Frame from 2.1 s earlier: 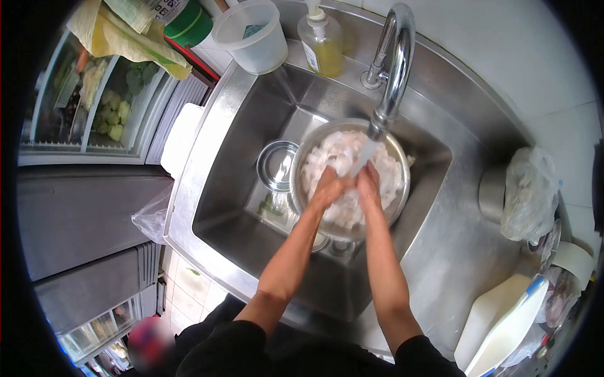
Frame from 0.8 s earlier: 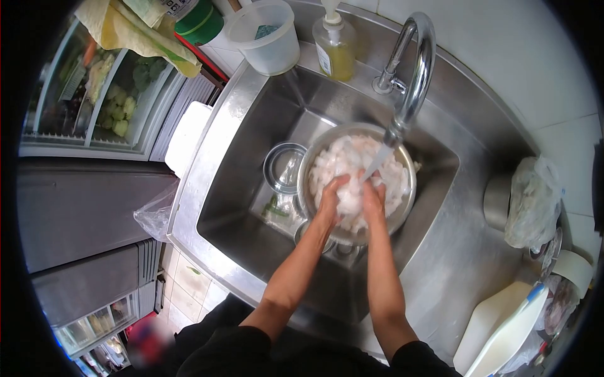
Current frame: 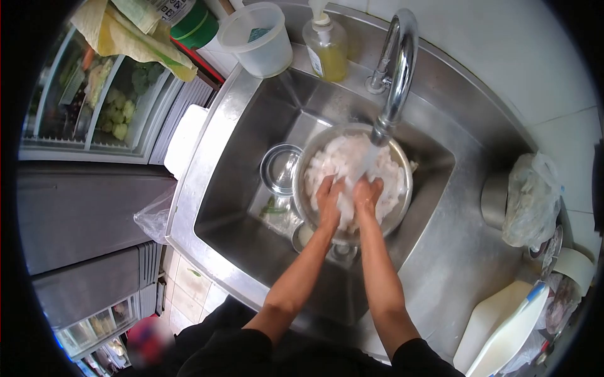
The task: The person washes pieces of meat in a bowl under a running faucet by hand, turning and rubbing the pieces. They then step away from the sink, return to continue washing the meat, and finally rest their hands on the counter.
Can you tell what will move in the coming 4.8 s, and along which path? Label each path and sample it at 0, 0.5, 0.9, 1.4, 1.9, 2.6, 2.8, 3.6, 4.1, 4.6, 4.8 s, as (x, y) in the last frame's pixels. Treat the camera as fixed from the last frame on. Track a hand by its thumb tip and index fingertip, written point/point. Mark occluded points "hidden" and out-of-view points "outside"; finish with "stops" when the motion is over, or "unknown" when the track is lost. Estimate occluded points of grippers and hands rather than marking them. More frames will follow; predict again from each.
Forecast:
left hand: (341, 182)/(341, 177) (345, 176)/(336, 161) (350, 179)/(355, 175) (359, 196)/(359, 183) (357, 201)/(356, 189) (346, 194)/(347, 179) (354, 199)/(352, 186) (332, 176)/(340, 173) (338, 162)/(349, 163) (349, 170)/(338, 172) (352, 175)/(342, 173)
right hand: (361, 168)/(361, 174) (357, 175)/(356, 166) (349, 181)/(358, 171) (356, 170)/(362, 161) (349, 169)/(355, 169) (336, 175)/(351, 168) (336, 177)/(352, 174) (340, 174)/(358, 160) (357, 180)/(359, 164) (359, 175)/(361, 164) (359, 175)/(361, 167)

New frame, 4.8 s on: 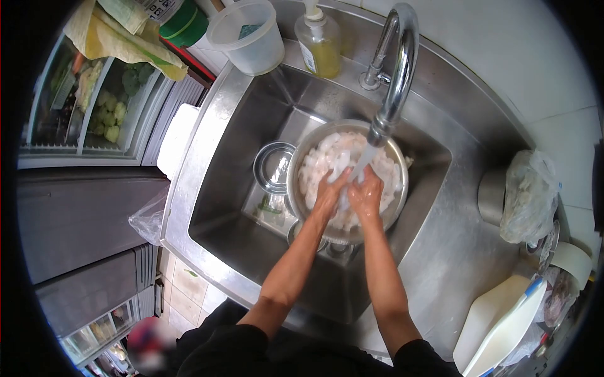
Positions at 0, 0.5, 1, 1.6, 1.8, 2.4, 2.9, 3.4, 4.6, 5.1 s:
left hand: (347, 172)/(337, 170) (339, 185)/(343, 172) (341, 184)/(342, 171) (333, 191)/(339, 183) (333, 186)/(334, 171) (338, 184)/(339, 176) (344, 185)/(341, 171) (337, 189)/(343, 184) (326, 173)/(348, 174) (351, 184)/(351, 171)
right hand: (354, 173)/(356, 165) (362, 178)/(364, 177) (345, 172)/(350, 169) (363, 163)/(355, 162) (370, 169)/(367, 164) (347, 171)/(352, 169) (346, 170)/(347, 171) (349, 183)/(351, 182) (348, 181)/(347, 184) (356, 180)/(357, 181)

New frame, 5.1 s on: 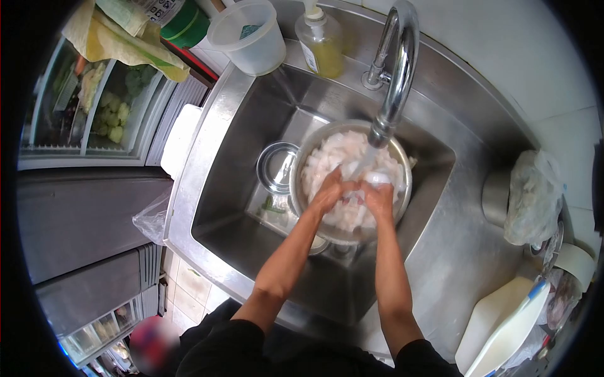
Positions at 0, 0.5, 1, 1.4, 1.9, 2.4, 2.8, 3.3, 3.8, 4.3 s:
left hand: (354, 184)/(354, 171) (349, 179)/(347, 176) (354, 182)/(353, 175) (357, 189)/(347, 176) (348, 197)/(352, 177) (345, 189)/(347, 172) (341, 182)/(345, 174) (338, 176)/(340, 171) (344, 170)/(341, 173) (349, 166)/(350, 174)
right hand: (359, 181)/(359, 182) (357, 180)/(357, 179) (360, 174)/(364, 175) (349, 178)/(353, 169) (351, 181)/(350, 175) (355, 179)/(351, 169) (356, 183)/(354, 175) (355, 180)/(353, 168) (355, 186)/(351, 174) (353, 185)/(353, 174)

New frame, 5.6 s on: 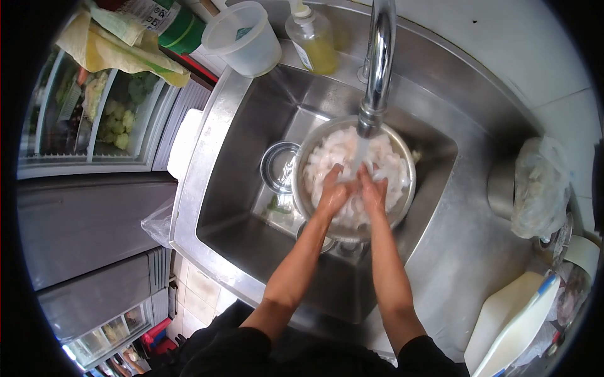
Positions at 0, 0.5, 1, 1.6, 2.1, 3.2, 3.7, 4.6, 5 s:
left hand: (353, 185)/(342, 165) (346, 167)/(347, 164) (338, 155)/(347, 163) (341, 160)/(350, 164) (345, 166)/(336, 168) (341, 167)/(347, 166) (343, 169)/(347, 172) (354, 173)/(351, 161) (357, 185)/(345, 163)
right hand: (361, 164)/(364, 163) (357, 167)/(351, 169) (345, 182)/(345, 172) (356, 169)/(356, 163) (348, 177)/(348, 172) (354, 175)/(350, 168) (355, 177)/(353, 170) (365, 165)/(355, 173) (362, 166)/(359, 169)

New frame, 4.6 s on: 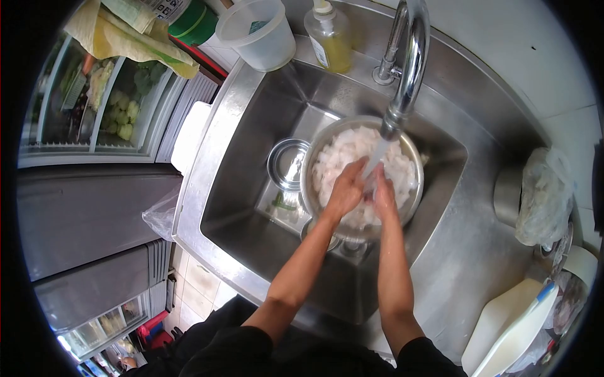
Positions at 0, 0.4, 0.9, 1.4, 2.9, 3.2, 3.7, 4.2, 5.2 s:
left hand: (365, 173)/(362, 161) (368, 185)/(356, 163) (361, 191)/(357, 162) (355, 185)/(360, 177) (359, 172)/(365, 180) (354, 177)/(360, 173) (356, 186)/(359, 172) (358, 188)/(357, 173) (360, 175)/(361, 165)
right hand: (376, 166)/(365, 173) (373, 166)/(369, 169) (365, 180)/(360, 176) (361, 183)/(358, 175) (365, 185)/(366, 168) (365, 184)/(367, 170) (362, 181)/(364, 175) (360, 179)/(360, 177) (366, 175)/(369, 165)

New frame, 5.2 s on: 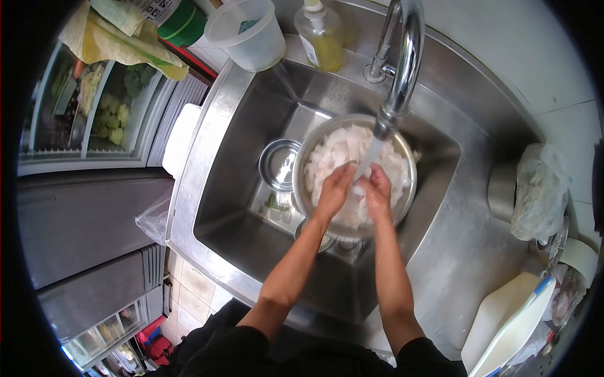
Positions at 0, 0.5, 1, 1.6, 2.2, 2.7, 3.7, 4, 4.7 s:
left hand: (352, 174)/(353, 164) (351, 183)/(351, 171) (349, 184)/(352, 170) (346, 174)/(347, 167) (348, 168)/(324, 149) (353, 153)/(331, 138) (348, 148)/(345, 147) (350, 162)/(348, 153) (313, 178)/(308, 163)
right hand: (359, 174)/(362, 164) (357, 175)/(358, 170) (358, 177)/(357, 175) (365, 174)/(362, 177) (366, 187)/(392, 178) (370, 180)/(394, 182) (376, 170)/(372, 176) (371, 175)/(366, 173) (373, 183)/(388, 157)

